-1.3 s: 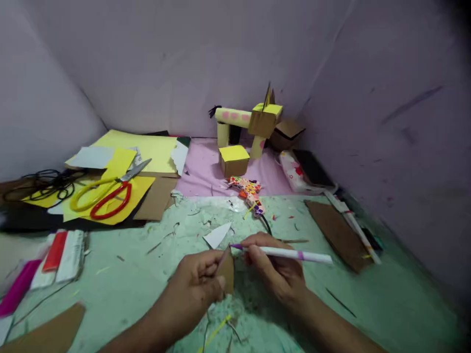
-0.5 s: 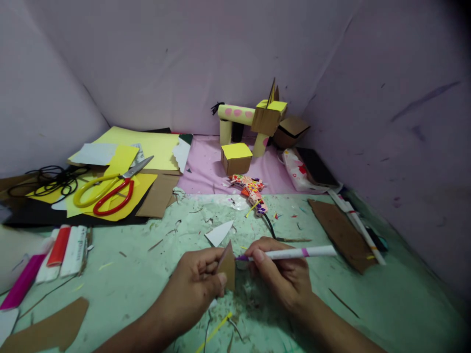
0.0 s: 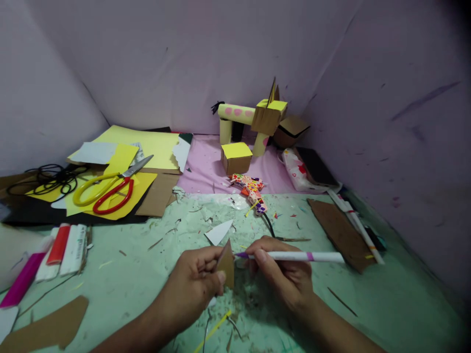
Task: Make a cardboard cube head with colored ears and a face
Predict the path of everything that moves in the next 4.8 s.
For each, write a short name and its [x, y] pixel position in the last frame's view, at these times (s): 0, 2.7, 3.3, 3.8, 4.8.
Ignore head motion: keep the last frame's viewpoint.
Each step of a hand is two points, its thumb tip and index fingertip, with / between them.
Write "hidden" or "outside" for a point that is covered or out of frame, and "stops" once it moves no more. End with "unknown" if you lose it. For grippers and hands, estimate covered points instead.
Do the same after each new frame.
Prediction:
small brown cardboard triangle: [227, 265] hidden hidden [221, 203] [232, 247]
white marker with purple tip: [291, 256] hidden hidden [298, 201] [282, 221]

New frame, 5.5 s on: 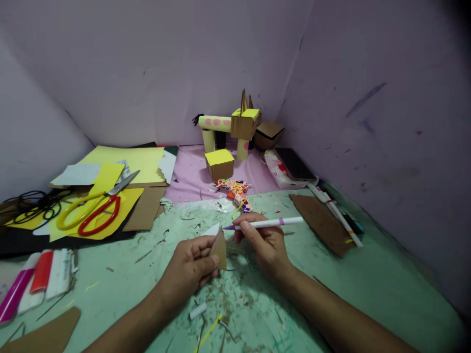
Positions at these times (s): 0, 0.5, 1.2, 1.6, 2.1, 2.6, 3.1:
white marker with purple tip: [264, 224] [263, 225] [263, 229] [262, 231] [260, 231] [258, 231] [253, 235]
right hand: [242, 223]/[235, 226] [239, 225]/[233, 231] [240, 231]/[235, 238] [239, 233]/[233, 240] [237, 236]/[232, 246] [235, 237]/[231, 246] [232, 245]/[229, 255]

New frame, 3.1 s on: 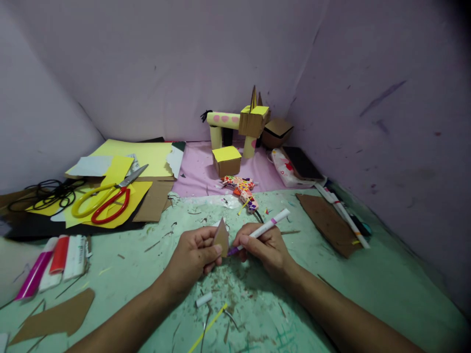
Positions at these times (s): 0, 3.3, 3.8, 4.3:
white marker with purple tip: [260, 230] hidden [232, 228] [239, 244]

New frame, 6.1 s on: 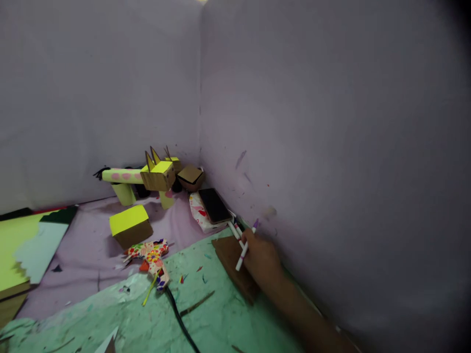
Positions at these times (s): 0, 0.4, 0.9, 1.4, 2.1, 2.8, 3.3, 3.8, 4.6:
white marker with purple tip: [246, 247] [241, 248] [249, 242] [245, 241] [268, 254] outside outside outside [256, 263]
white cap of the purple marker: hidden hidden outside outside outside outside outside outside [241, 242]
white marker with pink tip: [256, 254] [256, 254] [256, 254] [256, 254] [246, 249] outside stops
white cap of the pink marker: hidden hidden hidden hidden [226, 245] outside stops
right hand: [250, 248]/[242, 243] [246, 241]/[239, 238] [245, 246]/[246, 239] [243, 245]/[244, 238] [260, 267]/[258, 269] outside outside outside [257, 259]/[235, 245]

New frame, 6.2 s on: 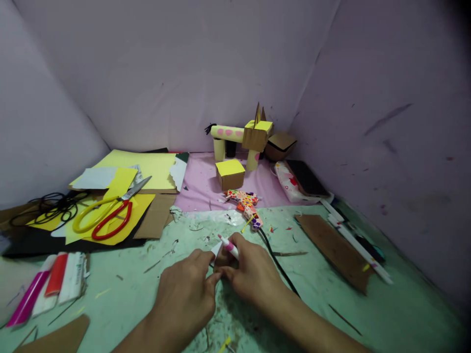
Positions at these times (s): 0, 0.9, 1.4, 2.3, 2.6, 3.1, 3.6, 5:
white marker with pink tip: [235, 252] [241, 259] [254, 247] [252, 269] [253, 269] [252, 270] [250, 267] [261, 253]
left hand: [212, 272]/[217, 269] [213, 259]/[215, 278] [219, 272]/[216, 295] [227, 275]/[225, 297] [227, 274]/[221, 299] [227, 275]/[223, 299] [232, 275]/[222, 299] [232, 276]/[219, 300]
right hand: [227, 270]/[226, 258] [235, 241]/[227, 231] [243, 252]/[251, 232] [247, 267]/[247, 270] [243, 271]/[241, 275] [239, 273]/[234, 277] [239, 269]/[236, 274] [247, 253]/[244, 256]

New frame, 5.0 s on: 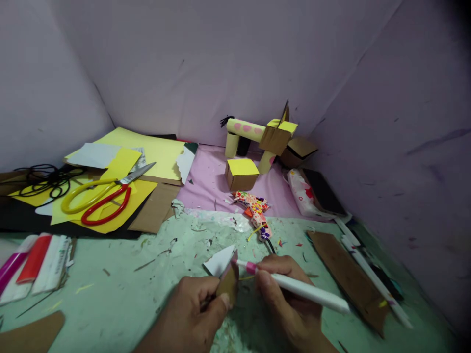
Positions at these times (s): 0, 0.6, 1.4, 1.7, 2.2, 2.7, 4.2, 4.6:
white marker with pink tip: [291, 285] [286, 287] [290, 287] [296, 287] [280, 303] [277, 304] [282, 303] [292, 288]
left hand: [235, 292]/[217, 317] [233, 294]/[220, 320] [231, 293]/[220, 316] [231, 298]/[216, 317] [227, 302]/[216, 318] [228, 305]/[217, 318] [230, 302]/[210, 320] [233, 301]/[210, 321]
right hand: [260, 271]/[253, 272] [256, 274]/[250, 274] [257, 272]/[259, 273] [261, 273]/[262, 276] [247, 292]/[247, 299] [244, 297]/[246, 304] [251, 290]/[253, 297] [259, 276]/[262, 283]

